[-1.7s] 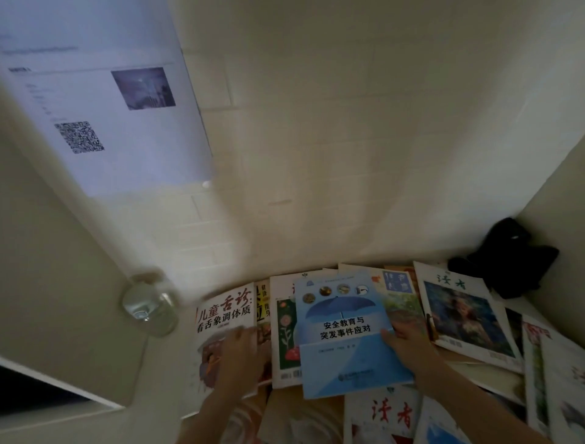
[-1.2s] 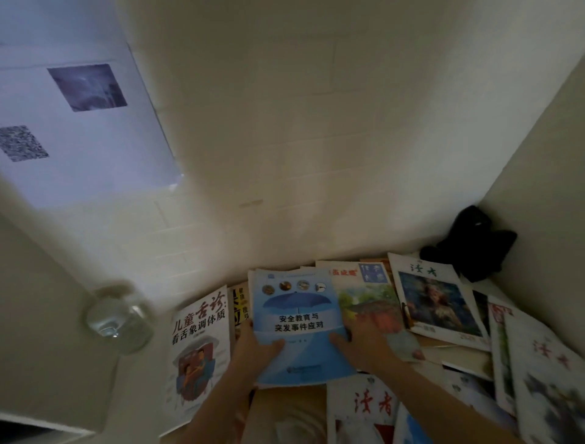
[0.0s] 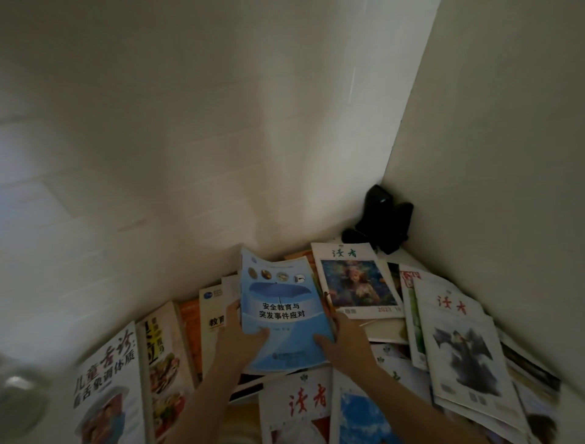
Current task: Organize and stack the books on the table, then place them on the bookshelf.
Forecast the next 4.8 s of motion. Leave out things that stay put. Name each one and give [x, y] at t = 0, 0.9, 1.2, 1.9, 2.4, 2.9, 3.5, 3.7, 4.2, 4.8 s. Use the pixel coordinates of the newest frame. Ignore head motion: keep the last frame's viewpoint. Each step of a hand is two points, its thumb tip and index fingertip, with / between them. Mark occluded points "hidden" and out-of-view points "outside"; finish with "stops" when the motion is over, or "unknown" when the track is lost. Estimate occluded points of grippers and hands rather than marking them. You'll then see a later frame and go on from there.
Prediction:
blue umbrella-cover book: [283, 316] [276, 333] [260, 347] stops
Reader magazine stack with gray-dress cover: [463, 352] [463, 352] [463, 352] [463, 352] [464, 351] [480, 349] [380, 282] [367, 289] [415, 295] [475, 360]
left hand: [270, 326]/[244, 301] [266, 346]/[248, 328] [249, 357]/[221, 337] [401, 339]/[385, 320] [442, 349]/[416, 330] [453, 343]/[449, 333] [356, 290]/[343, 283] [345, 296]/[331, 287] [398, 307]/[389, 284] [454, 359]/[428, 339]
right hand: [313, 331]/[325, 321] [327, 356]/[326, 340] [306, 364]/[303, 361] [467, 350]/[466, 342] [485, 379]/[492, 380] [506, 367]/[499, 376] [400, 291]/[405, 282] [383, 299]/[395, 294] [441, 325]/[438, 320] [498, 373]/[505, 359]

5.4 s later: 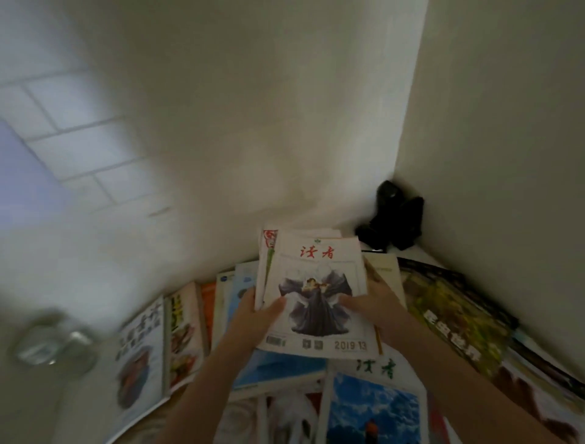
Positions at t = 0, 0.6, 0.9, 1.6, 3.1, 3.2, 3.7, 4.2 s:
Reader magazine stack with gray-dress cover: [316, 296] [278, 325] [280, 325] [272, 267] [261, 261] [231, 258] hidden hidden
left hand: [286, 297]/[278, 289] [250, 331]/[226, 329] [250, 328]/[238, 310] [263, 282]/[244, 259] [242, 293]/[224, 265] [215, 297]/[190, 265] unknown
right hand: [338, 298]/[340, 283] [298, 308]/[305, 317] [302, 323]/[308, 316] [292, 289]/[306, 251] [285, 298]/[303, 262] [264, 301]/[277, 259] outside unknown

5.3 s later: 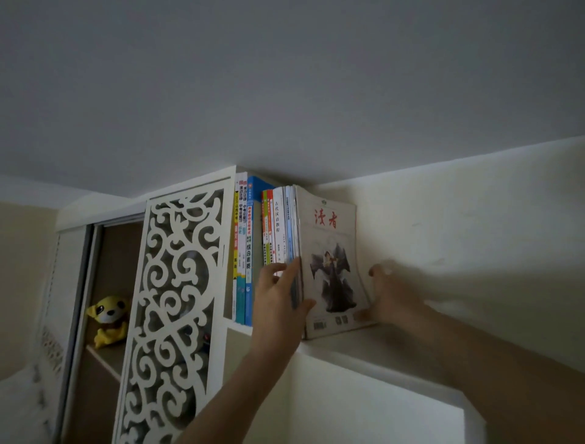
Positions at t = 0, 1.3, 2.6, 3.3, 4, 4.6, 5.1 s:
Reader magazine stack with gray-dress cover: [331, 265] [361, 337] hidden hidden hidden hidden hidden
left hand: [312, 297]/[297, 253] outside unknown
right hand: [349, 317]/[369, 277] outside unknown

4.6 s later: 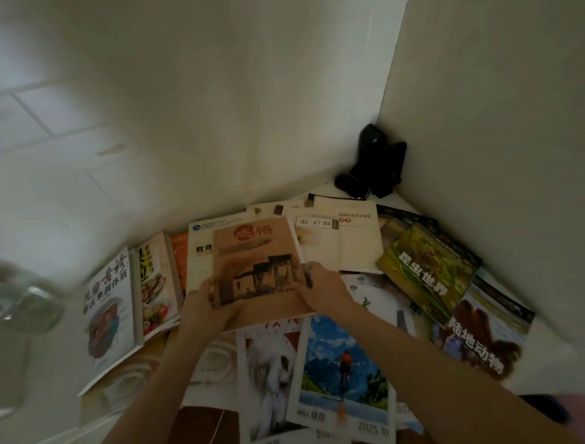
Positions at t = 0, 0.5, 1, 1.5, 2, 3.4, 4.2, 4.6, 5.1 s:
Reader magazine stack with cyclist cover: [346, 366] [345, 366] [290, 385] [293, 395] [364, 368] [259, 267] [224, 185] [218, 204] [190, 196]
left hand: [244, 298]/[219, 271] [302, 380]/[294, 363] [264, 394]/[241, 375] [267, 395]/[249, 366] [328, 367]/[313, 338] [231, 271]/[219, 265] [197, 210]/[185, 181] [204, 226]/[178, 205] [183, 242]/[155, 218]
right hand: [291, 279]/[303, 260] [380, 359]/[399, 334] [325, 365]/[329, 344] [328, 367]/[328, 345] [388, 358]/[394, 338] [284, 250]/[289, 238] [261, 197]/[267, 169] [257, 225]/[263, 198] [237, 219]/[242, 184]

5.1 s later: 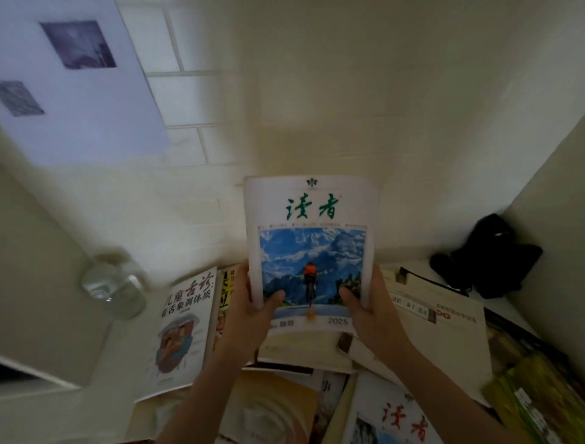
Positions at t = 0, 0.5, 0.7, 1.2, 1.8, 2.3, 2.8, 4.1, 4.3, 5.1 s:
white tongue-diagnosis book stack: [183, 331] [183, 331] hidden hidden hidden hidden hidden [179, 331] [182, 327] [282, 291]
salad cookbook: [227, 302] hidden hidden hidden hidden hidden hidden [239, 316] [244, 317] [331, 249]
cream education textbook: [302, 350] [302, 350] [302, 350] [302, 350] [302, 350] [302, 350] [302, 350] [302, 350] [302, 350] [321, 357]
right hand: [341, 286]/[357, 253] outside unknown

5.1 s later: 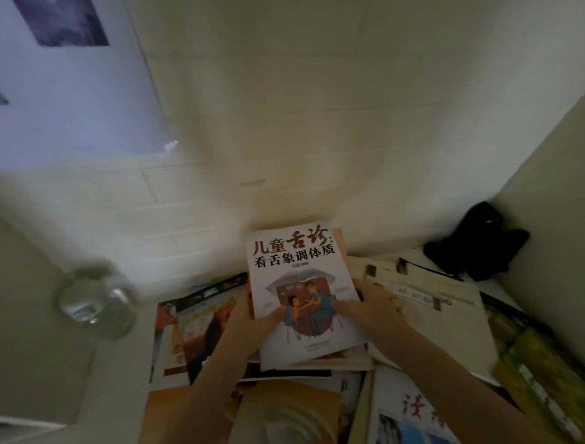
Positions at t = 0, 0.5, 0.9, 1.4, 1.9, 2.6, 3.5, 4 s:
white tongue-diagnosis book stack: [302, 295] [320, 307] [327, 293] [431, 306] [416, 317] [378, 294] [376, 280] hidden
salad cookbook: [340, 245] [391, 256] [432, 264] [485, 275] hidden hidden hidden hidden
left hand: [287, 308]/[269, 288] [313, 311]/[302, 301] [332, 299]/[305, 275] [417, 308]/[412, 307] [407, 322]/[395, 305] [356, 316]/[346, 279] [352, 306]/[331, 257] unknown
right hand: [329, 299]/[329, 287] [344, 318]/[350, 298] [353, 312]/[343, 305] [456, 316]/[449, 323] [432, 320]/[438, 332] [398, 316]/[396, 294] [388, 312]/[406, 276] unknown

